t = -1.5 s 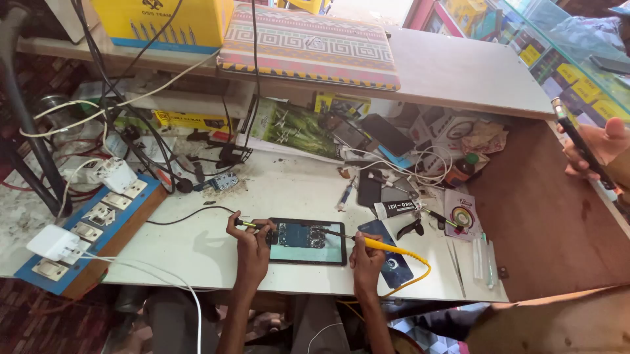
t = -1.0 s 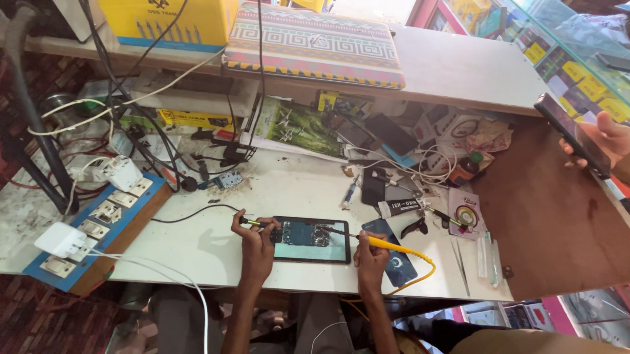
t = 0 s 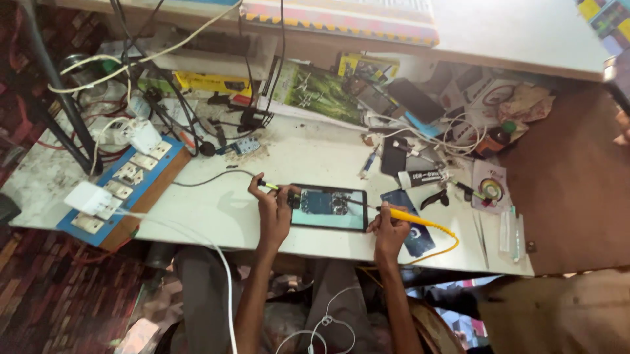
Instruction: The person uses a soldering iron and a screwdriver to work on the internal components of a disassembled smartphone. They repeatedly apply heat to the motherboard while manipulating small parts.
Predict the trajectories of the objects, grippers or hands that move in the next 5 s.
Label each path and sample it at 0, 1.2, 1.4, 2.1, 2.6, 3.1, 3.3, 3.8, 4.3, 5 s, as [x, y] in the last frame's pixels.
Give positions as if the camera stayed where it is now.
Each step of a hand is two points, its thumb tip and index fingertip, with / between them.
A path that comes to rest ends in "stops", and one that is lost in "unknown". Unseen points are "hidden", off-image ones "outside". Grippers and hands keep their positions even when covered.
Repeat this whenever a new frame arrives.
green and black screwdriver: [272, 186] [272, 184] [274, 184] [270, 186] [272, 187] [277, 185] [279, 186] [289, 183] [296, 177] [286, 177]
left hand: [284, 186]/[266, 174] [283, 184]/[269, 174] [286, 184]/[269, 174] [280, 184]/[266, 175] [283, 186]/[267, 176] [285, 186]/[271, 169] [287, 187]/[270, 169] [304, 193]/[282, 165] [302, 194]/[290, 182] [326, 159]/[309, 161]

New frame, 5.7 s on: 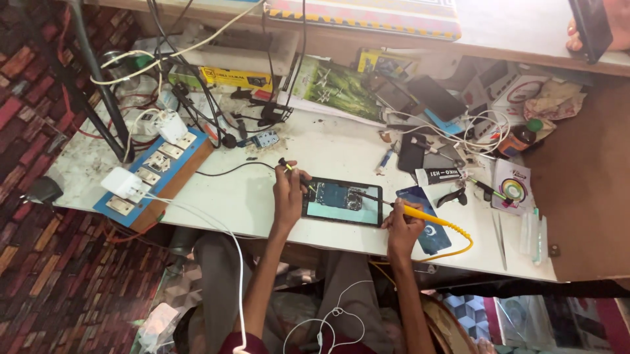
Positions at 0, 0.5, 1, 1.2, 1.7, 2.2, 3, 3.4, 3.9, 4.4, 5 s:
left hand: [296, 167]/[299, 162] [299, 174]/[297, 168] [297, 179]/[282, 157] [295, 178]/[281, 159] [293, 175]/[278, 159] [294, 177]/[279, 162] [295, 180]/[280, 163] [296, 182]/[281, 165] [297, 183]/[284, 166] [306, 190]/[281, 165] [295, 192]/[283, 158]

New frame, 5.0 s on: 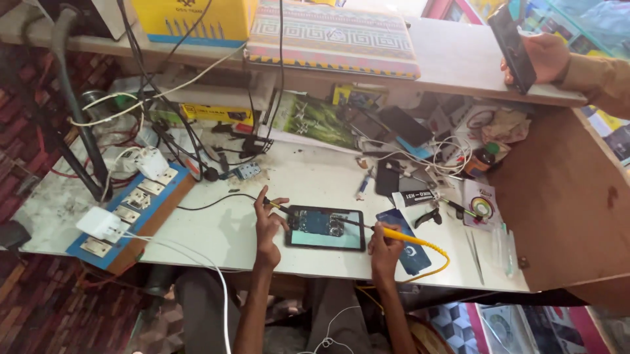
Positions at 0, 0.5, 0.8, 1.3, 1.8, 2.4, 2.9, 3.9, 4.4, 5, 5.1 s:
green and black screwdriver: [277, 206] [273, 205] [272, 206] [276, 210] [278, 207] [283, 204] [272, 204] [268, 220] [273, 213] [276, 210] [278, 209]
left hand: [278, 221]/[266, 187] [284, 206]/[265, 187] [281, 204]/[268, 188] [282, 208]/[266, 189] [283, 205]/[272, 189] [289, 203]/[275, 184] [280, 205]/[264, 191] [277, 221]/[261, 206] [280, 212]/[263, 194] stops

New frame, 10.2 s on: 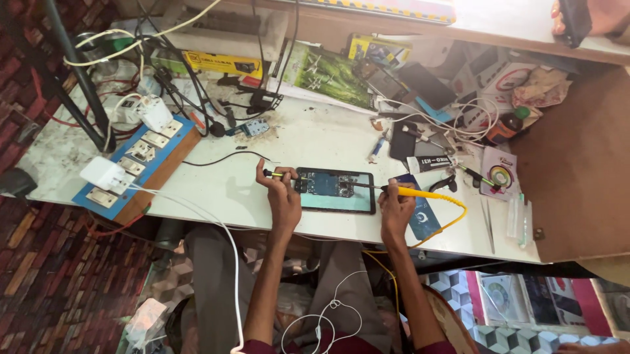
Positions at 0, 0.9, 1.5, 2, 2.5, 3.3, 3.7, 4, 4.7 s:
yellow soldering iron: [405, 192] [405, 192] [396, 199] [374, 165] [396, 190] [394, 211] [397, 217] [394, 222] [402, 215]
right hand: [393, 180]/[391, 189] [394, 182]/[392, 191] [385, 187]/[388, 194] [357, 165]/[363, 163] [382, 177]/[384, 188] [383, 198]/[384, 207] [386, 204]/[389, 212] [384, 207]/[387, 214] [391, 202]/[391, 208]

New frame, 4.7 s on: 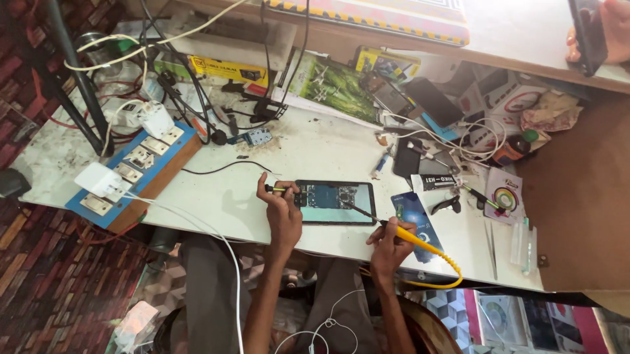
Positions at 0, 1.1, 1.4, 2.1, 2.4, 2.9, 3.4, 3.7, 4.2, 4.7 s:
yellow soldering iron: [403, 233] [399, 230] [401, 231] [397, 231] [392, 231] [387, 231] [391, 229] [389, 232] [390, 235] [395, 229]
green and black screwdriver: [279, 189] [278, 189] [277, 189] [278, 189] [278, 187] [276, 182] [276, 180] [277, 178] [278, 186] [280, 173]
left hand: [286, 198]/[269, 173] [287, 200]/[267, 173] [286, 200]/[266, 173] [288, 198]/[272, 174] [288, 201]/[272, 173] [287, 191]/[275, 171] [283, 192]/[271, 165] [284, 193]/[272, 162] [293, 184]/[271, 166] [289, 170]/[275, 151]
right hand: [393, 219]/[392, 225] [390, 217]/[389, 222] [392, 218]/[391, 223] [388, 218]/[389, 223] [380, 218]/[383, 222] [376, 220]/[381, 225] [381, 216]/[382, 221] [379, 217]/[382, 225] [380, 218]/[381, 230] [384, 213]/[383, 225]

